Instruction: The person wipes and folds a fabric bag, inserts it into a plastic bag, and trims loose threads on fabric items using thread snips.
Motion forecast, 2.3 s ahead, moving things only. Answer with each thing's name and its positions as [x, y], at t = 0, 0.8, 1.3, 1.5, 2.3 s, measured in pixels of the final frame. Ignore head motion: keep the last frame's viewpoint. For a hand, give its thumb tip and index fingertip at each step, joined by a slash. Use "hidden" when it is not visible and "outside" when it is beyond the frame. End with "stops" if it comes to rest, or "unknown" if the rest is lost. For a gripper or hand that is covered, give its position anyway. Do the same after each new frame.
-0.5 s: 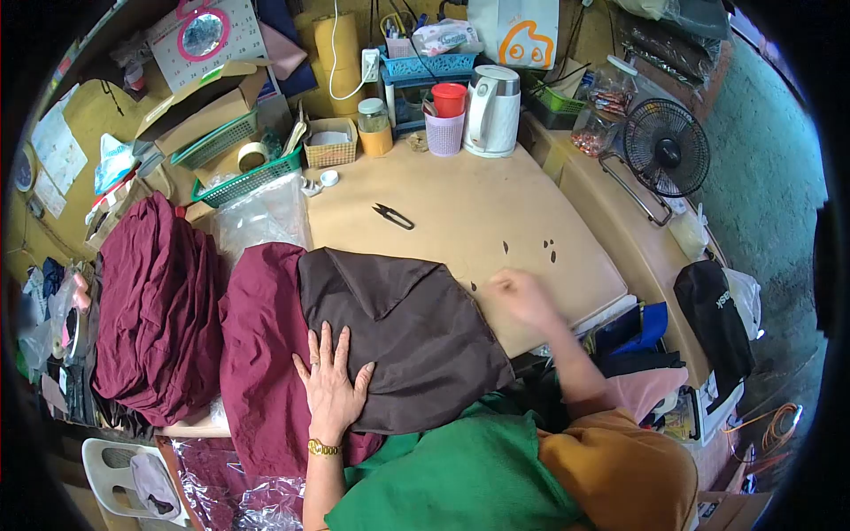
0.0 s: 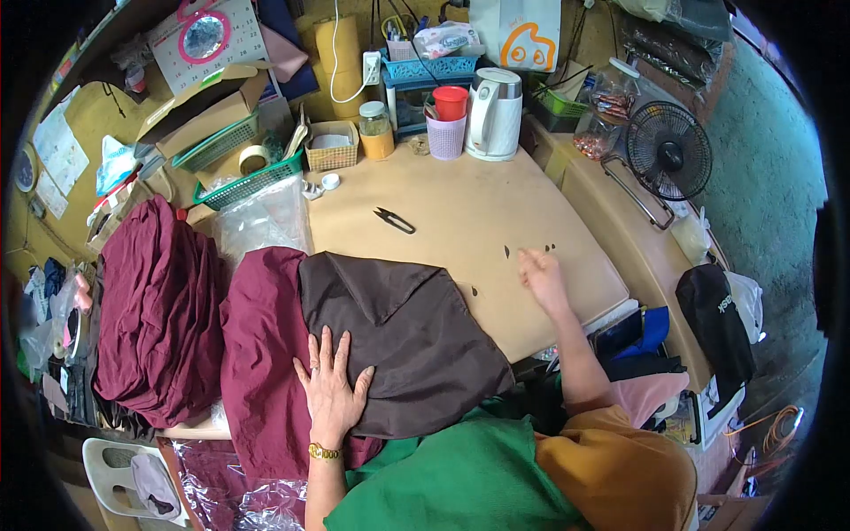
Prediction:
right hand: [510, 261]/[511, 270] [515, 254]/[516, 265] [471, 301]/[483, 302] [518, 264]/[523, 274] [481, 313]/[476, 309]

